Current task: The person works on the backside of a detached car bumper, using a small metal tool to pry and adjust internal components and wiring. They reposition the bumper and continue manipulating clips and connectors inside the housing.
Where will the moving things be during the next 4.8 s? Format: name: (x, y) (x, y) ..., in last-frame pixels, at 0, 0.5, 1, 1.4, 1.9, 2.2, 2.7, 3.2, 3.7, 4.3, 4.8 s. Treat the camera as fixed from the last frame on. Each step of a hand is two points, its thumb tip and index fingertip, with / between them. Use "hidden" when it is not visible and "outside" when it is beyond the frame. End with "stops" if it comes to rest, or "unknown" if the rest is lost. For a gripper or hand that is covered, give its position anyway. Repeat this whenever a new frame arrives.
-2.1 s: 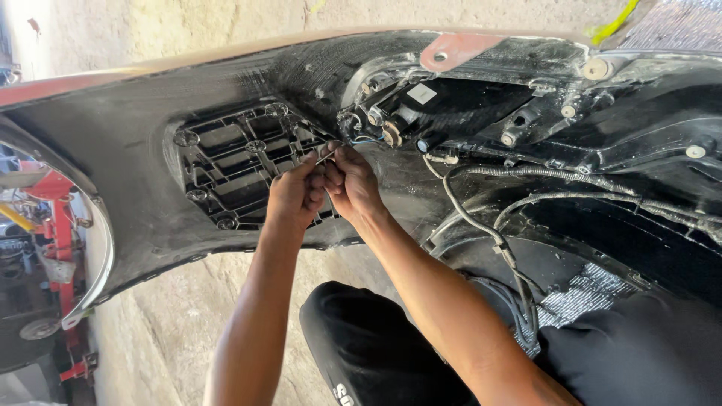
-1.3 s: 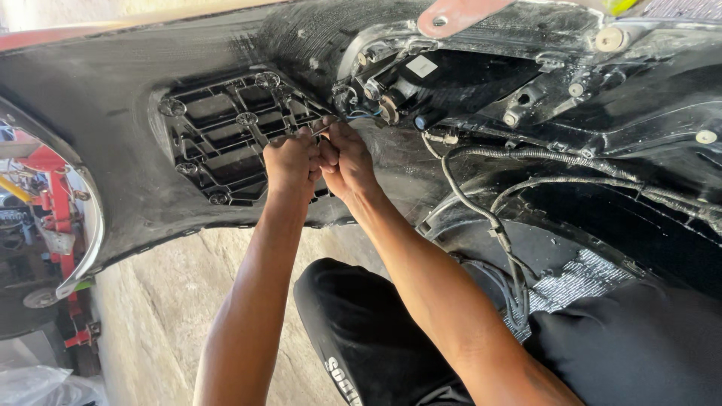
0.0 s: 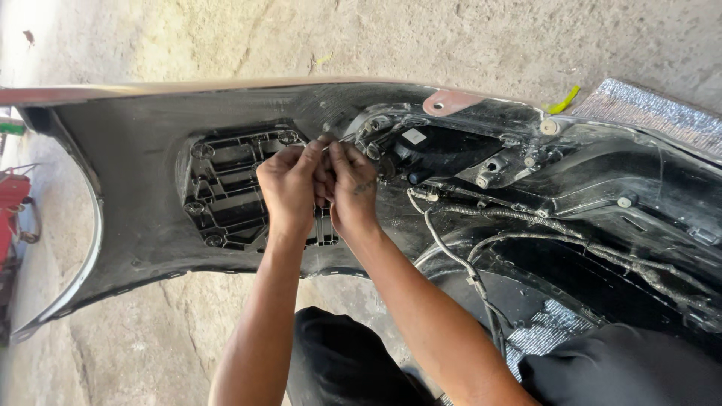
small metal hex key: (325, 149) (336, 146) (339, 143) (335, 142) (332, 144) (329, 147) (329, 143) (333, 143) (329, 140) (331, 142) (321, 141)
left hand: (315, 142)/(322, 161) (329, 138)/(334, 149) (334, 136)/(335, 149) (324, 125)/(327, 139) (328, 142)/(324, 151) (321, 144)/(318, 151) (319, 142)/(320, 129) (332, 137)/(331, 139) (319, 126)/(322, 155) (323, 145)/(319, 144) (315, 143)/(318, 149)
right hand: (336, 144)/(321, 147) (347, 139)/(336, 145) (348, 137)/(336, 139) (346, 129)/(341, 134) (342, 134)/(336, 139) (339, 133)/(331, 134) (343, 133)/(336, 132) (344, 134)/(335, 132) (341, 135)/(335, 133) (344, 134)/(334, 135) (346, 131)/(338, 132)

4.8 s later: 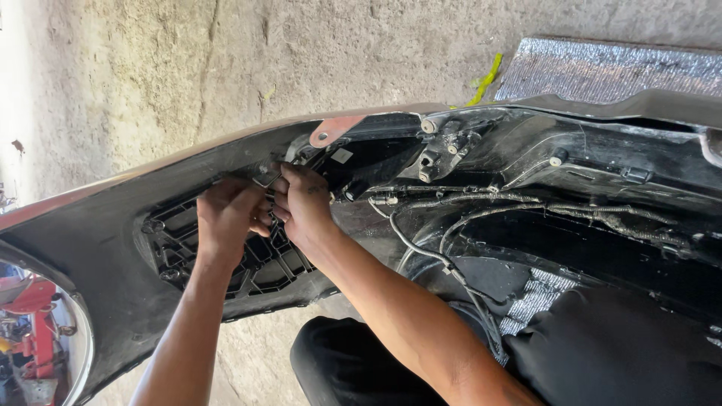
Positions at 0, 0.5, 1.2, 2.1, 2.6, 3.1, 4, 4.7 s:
small metal hex key: (262, 183) (272, 183) (274, 184) (278, 186) (279, 184) (282, 189) (275, 184) (275, 182)
left hand: (254, 187)/(260, 191) (267, 175)/(265, 184) (254, 173)/(272, 197) (263, 195)/(267, 186) (268, 175)/(272, 193) (259, 173)/(263, 180) (259, 179)/(257, 187) (271, 183)/(266, 184)

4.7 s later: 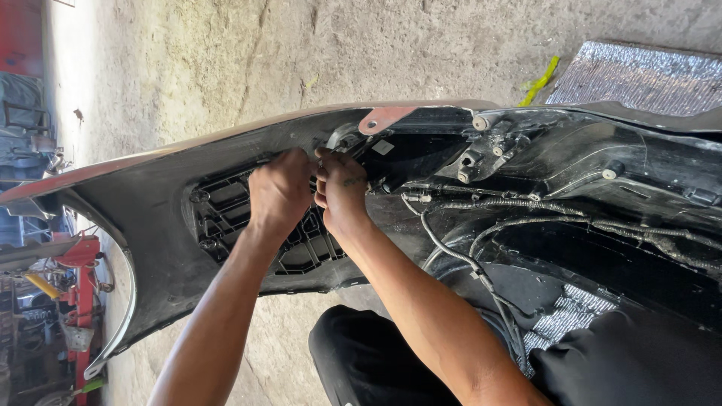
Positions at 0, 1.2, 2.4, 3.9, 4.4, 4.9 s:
left hand: (312, 168)/(307, 168) (299, 153)/(295, 169) (310, 163)/(306, 167) (308, 158)/(309, 177) (315, 167)/(313, 181) (302, 174)/(308, 193)
right hand: (323, 155)/(317, 154) (321, 154)/(318, 154) (322, 153)/(315, 153) (324, 155)/(315, 156) (323, 158)/(314, 157) (318, 163)/(315, 173)

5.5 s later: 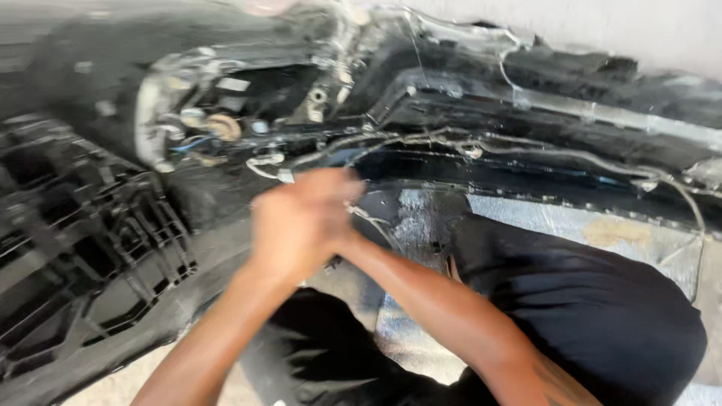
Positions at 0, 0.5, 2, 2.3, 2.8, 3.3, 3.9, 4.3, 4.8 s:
black plastic car bumper: (327, 152) (326, 150) (358, 139) (358, 139) (366, 134) (369, 135) stops
small metal hex key: hidden hidden (450, 103) (455, 98) (434, 77) stops
left hand: (339, 218)/(348, 196) (648, 237)/(665, 194) (444, 108)/(446, 104) (455, 125)/(460, 120) (474, 174)/(469, 192) (451, 168)/(449, 185) (433, 158)/(436, 175) stops
right hand: (302, 196)/(289, 183) (455, 168)/(454, 172) (459, 88)/(460, 91) (443, 84)/(446, 88) (441, 81)/(432, 77) (447, 77)/(438, 70) (435, 77)/(446, 75) (433, 77)/(448, 76) (430, 77)/(444, 82)

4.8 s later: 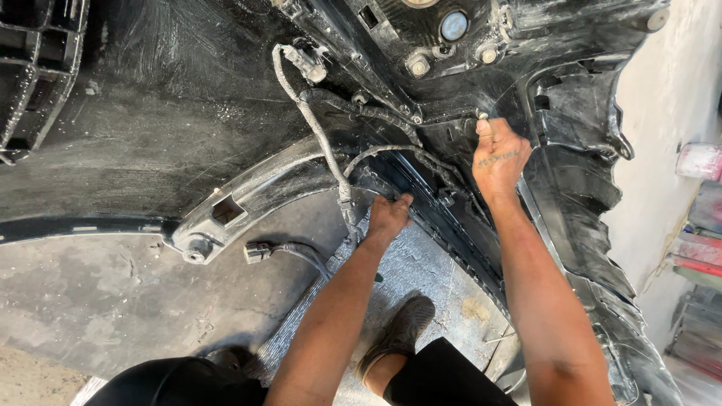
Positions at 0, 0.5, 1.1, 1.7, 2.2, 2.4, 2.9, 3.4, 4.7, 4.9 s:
black plastic car bumper: (367, 127) (365, 119) (371, 115) (376, 110) (379, 111) (381, 111) (376, 106) (375, 101) (365, 105) (364, 105)
small metal hex key: (483, 121) (485, 106) (557, 107) (652, 25) (649, 21) (651, 23) (654, 24) outside outside outside
left hand: (412, 192)/(397, 204) (408, 188)/(404, 203) (414, 185)/(408, 203) (417, 185)/(410, 203) (419, 183)/(406, 206) (418, 184)/(406, 202) (420, 178)/(407, 200) (417, 173)/(398, 186) stops
right hand: (482, 120)/(485, 133) (486, 111)/(488, 103) (557, 108)/(560, 98) (671, 50)/(662, 16) (683, 47)/(675, 29) (672, 33)/(672, 34) (665, 38)/(670, 25) outside outside outside

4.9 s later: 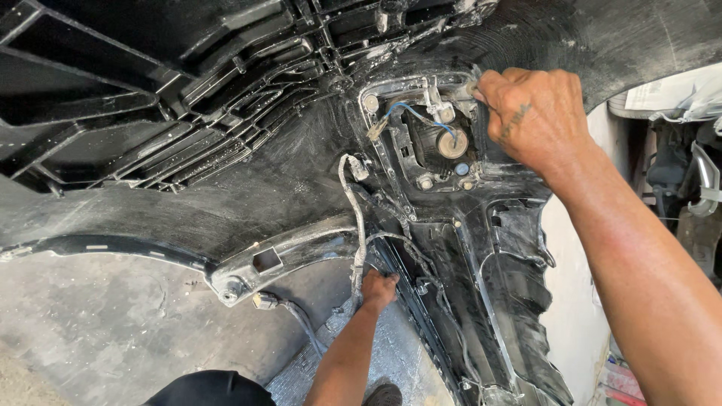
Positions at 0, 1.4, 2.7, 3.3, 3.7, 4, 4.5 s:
black plastic car bumper: (389, 208) (376, 209) (369, 210) (374, 212) (395, 207) stops
small metal hex key: (476, 87) (383, 102) (383, 103) (380, 107) (476, 221) (524, 365) hidden
left hand: (404, 263)/(388, 272) (406, 253)/(378, 255) (402, 245)/(378, 247) (401, 247)/(387, 257) (428, 312)/(411, 330) (488, 288)/(473, 294) (469, 287)/(471, 275)
right hand: (488, 95)/(493, 96) (411, 110)/(396, 100) (391, 111)/(401, 109) (385, 106)/(402, 118) (473, 220)/(475, 216) (507, 350)/(506, 343) (449, 394)/(446, 389)

